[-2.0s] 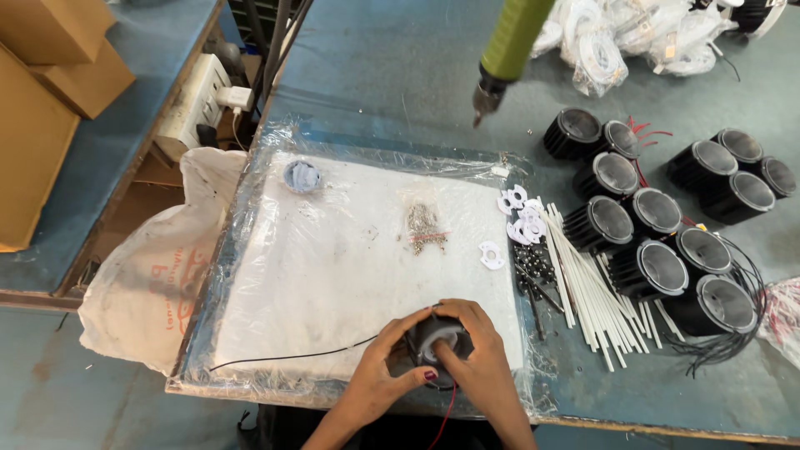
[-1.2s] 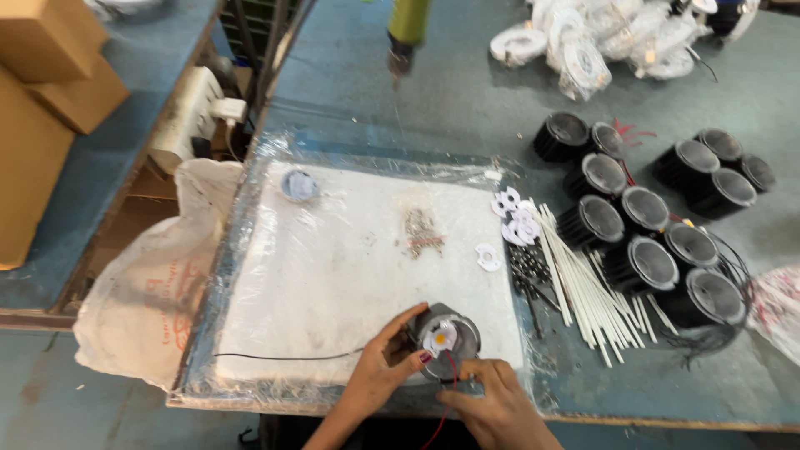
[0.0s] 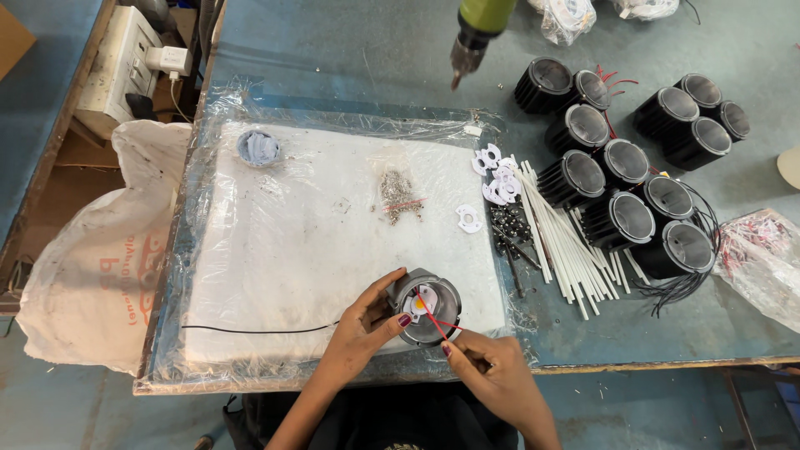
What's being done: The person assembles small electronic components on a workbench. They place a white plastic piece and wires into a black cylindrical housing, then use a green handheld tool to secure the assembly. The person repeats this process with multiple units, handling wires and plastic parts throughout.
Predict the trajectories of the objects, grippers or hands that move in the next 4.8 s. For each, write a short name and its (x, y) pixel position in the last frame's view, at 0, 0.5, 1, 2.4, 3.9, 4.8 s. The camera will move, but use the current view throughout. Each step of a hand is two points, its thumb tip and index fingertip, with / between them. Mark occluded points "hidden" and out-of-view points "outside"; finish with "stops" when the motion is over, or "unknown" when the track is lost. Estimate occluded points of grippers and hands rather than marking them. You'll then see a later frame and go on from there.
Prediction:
black finned cylindrical housing: (426, 307) (426, 307) (444, 314) (460, 349) (454, 332) (449, 331)
red wire: (440, 330) (437, 330) (421, 278) (458, 295) (526, 273) (520, 264)
black wire: (260, 331) (262, 330) (287, 337) (351, 344) stops
white LED holder with yellow chip: (420, 302) (420, 303) hidden hidden (451, 334) (446, 335)
left hand: (409, 319)/(405, 273) (409, 321)/(404, 272) (441, 332)/(429, 294) (438, 370)/(443, 330) (442, 351)/(445, 290) (436, 352)/(445, 291)
right hand: (448, 349)/(459, 363) (445, 348)/(452, 363) (443, 329)/(447, 326) (470, 275)/(462, 280) (460, 274)/(446, 284) (450, 277)/(443, 290)

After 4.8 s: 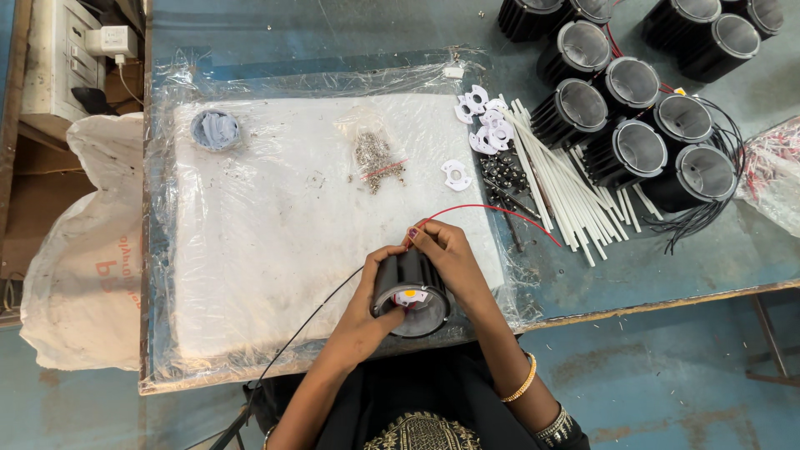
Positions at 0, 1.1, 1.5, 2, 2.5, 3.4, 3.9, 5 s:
black finned cylindrical housing: (410, 292) (400, 292) (397, 294) (401, 307) (397, 315) (383, 315) (344, 353) (344, 353)
red wire: (488, 207) (500, 213) (497, 214) (464, 203) (436, 213) (414, 248) (511, 257) (636, 294)
black wire: (304, 325) (304, 326) (302, 330) (311, 315) (294, 213) (305, 280) hidden (695, 270)
white LED holder with yellow chip: (410, 296) (403, 289) (400, 292) (401, 313) hidden hidden hidden hidden
left hand: (401, 316)/(403, 249) (387, 301)/(383, 250) (377, 297)/(383, 254) (380, 308)/(389, 267) (371, 321)/(388, 282) (400, 331)/(419, 324) (480, 305)/(532, 291) (592, 321)/(615, 335)
right hand: (412, 232)/(408, 248) (423, 229)/(414, 247) (420, 232)/(412, 250) (410, 238)/(403, 262) (410, 241)/(411, 250) (535, 228)/(525, 217) (626, 211)/(631, 205) unknown

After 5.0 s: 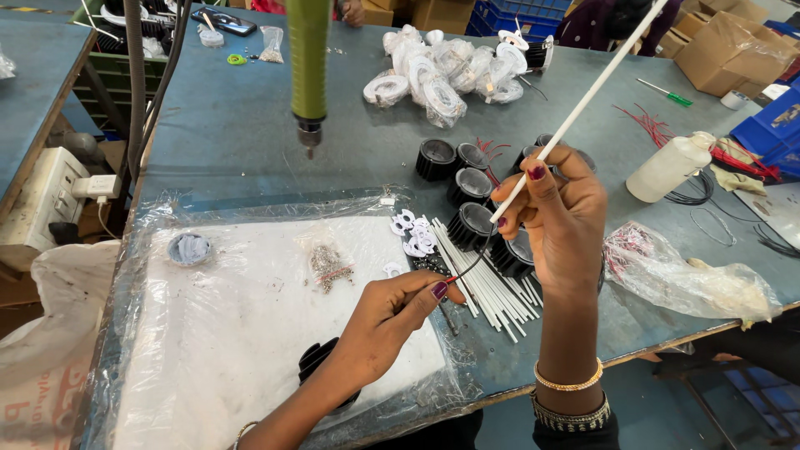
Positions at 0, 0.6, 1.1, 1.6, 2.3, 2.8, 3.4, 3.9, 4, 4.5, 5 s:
black finned cylindrical housing: (322, 364) (322, 364) (322, 364) (311, 352) (304, 370) (285, 372) (268, 372) (269, 375) (268, 375) (264, 382) (259, 390)
red wire: (458, 276) (420, 261) (352, 376) (383, 313) hidden hidden (410, 293) (408, 323) (408, 330) (386, 302) (396, 302)
black wire: (475, 261) hidden hidden (382, 325) (428, 298) (458, 280) (419, 285) hidden hidden hidden hidden
white sleeve tube: (579, 109) (558, 175) (529, 201) (496, 191) (402, 292) (389, 335) (369, 341) (364, 365) (364, 354) (345, 348) (345, 329)
left hand: (440, 288)/(458, 302) (410, 271)/(431, 271) (406, 280)/(395, 218) (372, 366)/(385, 356) (332, 394)/(324, 353) (301, 404)/(258, 337) (285, 403)/(247, 340) (287, 408)/(246, 342) (286, 408)/(246, 341) (285, 414)/(243, 349) (282, 418)/(239, 354)
right hand: (541, 166)/(527, 168) (490, 224)/(476, 218) (456, 249)/(449, 238) (437, 253)/(434, 240) (343, 365)/(338, 364) (317, 381)/(324, 376) (310, 380)/(320, 379) (303, 384)/(302, 378) (304, 384)/(308, 379) (294, 392)/(287, 390) (293, 392)/(310, 391)

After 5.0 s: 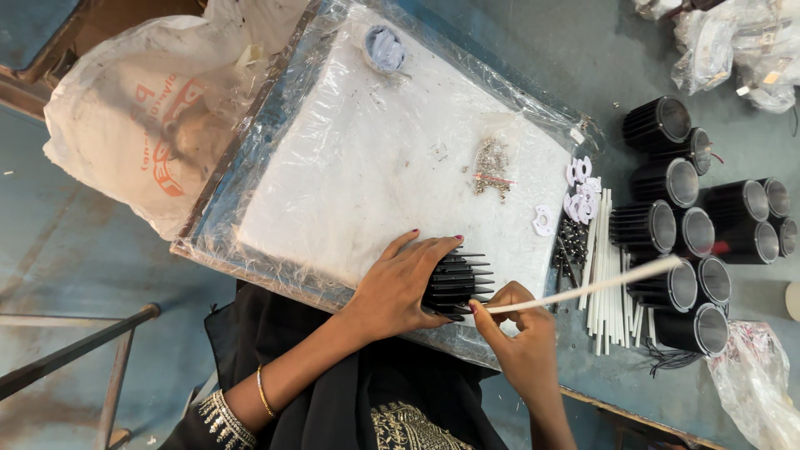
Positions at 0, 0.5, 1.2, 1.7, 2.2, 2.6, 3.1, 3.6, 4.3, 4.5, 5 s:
black finned cylindrical housing: (452, 285) (474, 292) (478, 308) (477, 309) (479, 313) (535, 345) (539, 333) (530, 337) (532, 332) (529, 329) (529, 364)
red wire: (728, 339) (732, 345) (731, 318) (711, 309) (711, 280) (641, 225) (562, 162) (569, 162) (571, 162) (569, 161) (610, 192)
black wire: hidden hidden hidden hidden hidden (551, 142) (558, 133) (561, 138) (567, 138) (564, 135) (606, 167)
white LED holder with yellow chip: hidden hidden hidden hidden hidden (519, 337) (528, 320) (522, 326) (522, 321) (518, 317) (505, 359)
white sleeve tube: (579, 291) (603, 327) (603, 319) (585, 323) (590, 298) (543, 210) (540, 220) (554, 226) (551, 225) (548, 221) (556, 256)
left hand: (451, 321)/(456, 236) (466, 331)/(472, 242) (472, 344)/(479, 255) (472, 345)/(481, 256) (472, 347)/(492, 265) (514, 289)/(523, 301) (515, 320)/(521, 268) (514, 309)/(526, 275) (503, 328)/(523, 267) (501, 338)/(525, 264) (486, 360)/(523, 290)
right hand: (473, 304)/(488, 315) (501, 319)/(496, 314) (503, 328)/(495, 320) (502, 344)/(495, 322) (482, 322)/(503, 328) (554, 403)/(546, 280) (558, 334)/(549, 282) (539, 345)/(548, 285) (543, 335)/(547, 284) (539, 330)/(544, 278) (594, 253)/(560, 225)

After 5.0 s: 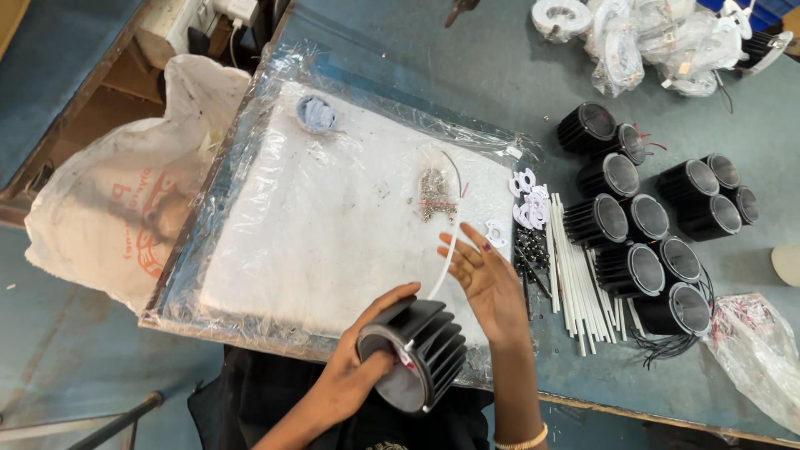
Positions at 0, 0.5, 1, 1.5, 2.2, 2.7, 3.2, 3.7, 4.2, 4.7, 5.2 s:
black finned cylindrical housing: (412, 355) (404, 353) (404, 358) (405, 354) (366, 320) (403, 291) (460, 273) (453, 277) (443, 282) (433, 286) (426, 284)
red wire: (465, 190) (547, 209) (550, 228) (553, 232) (641, 393) hidden hidden hidden hidden hidden hidden
black wire: (455, 170) (554, 196) (553, 217) hidden hidden hidden hidden hidden hidden hidden hidden
white sleeve tube: (449, 256) (484, 262) (489, 275) (497, 277) (517, 346) (469, 350) (486, 338) (471, 343) (461, 353) (454, 357) (453, 349)
small black screw: hidden hidden hidden hidden hidden hidden hidden hidden hidden (541, 230) (441, 258)
left hand: (387, 362)/(414, 291) (378, 361)/(408, 300) (380, 350)/(408, 305) (399, 335)/(415, 301) (369, 308)/(401, 299) (388, 299)/(408, 288) (455, 313)/(447, 239) (451, 321)/(463, 277) (442, 324)/(452, 292) (429, 328)/(445, 295) (427, 327)/(446, 288)
right hand: (488, 248)/(463, 229) (549, 212)/(526, 220) (561, 220)/(550, 234) (565, 227)/(553, 232) (435, 321)/(429, 307) (402, 348)/(460, 275) (452, 316)/(474, 273) (557, 257)/(550, 248) (542, 242)/(548, 238) (542, 236)/(545, 228) (452, 268)/(449, 257)

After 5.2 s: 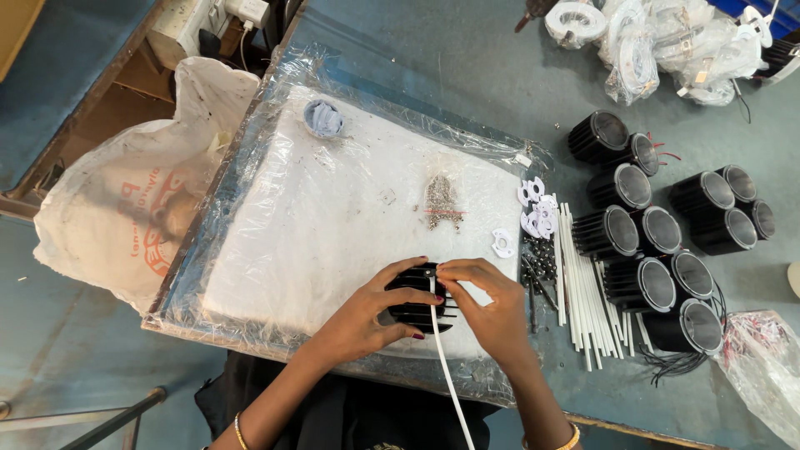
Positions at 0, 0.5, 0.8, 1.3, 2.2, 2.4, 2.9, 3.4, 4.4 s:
black finned cylindrical housing: (419, 297) (417, 297) (417, 298) (413, 301) (403, 307) (408, 306) (407, 296) (406, 293) (403, 300)
white sleeve tube: (445, 366) (443, 366) (442, 365) (444, 363) (431, 364) (437, 365) (434, 353) (430, 352) (429, 362)
green electric screwdriver: (535, 10) (535, 10) (535, 10) (535, 10) outside outside (554, 221) (531, 226) (527, 234)
small black screw: (435, 271) (434, 274) (433, 276) (427, 276) (423, 279) (426, 278) (426, 272) (421, 272) (418, 279)
left hand: (418, 342)/(439, 303) (417, 340)/(437, 302) (413, 341)/(433, 305) (421, 285)/(428, 271) (413, 291)/(419, 281) (416, 289)/(423, 278) (414, 283)/(421, 272) (415, 279)/(421, 267) (407, 290)/(418, 276)
right hand: (446, 282)/(443, 271) (448, 282)/(438, 275) (451, 284)/(438, 277) (446, 290)/(434, 284) outside outside (609, 265)/(529, 219) (579, 261)/(518, 221) (592, 274)/(509, 230)

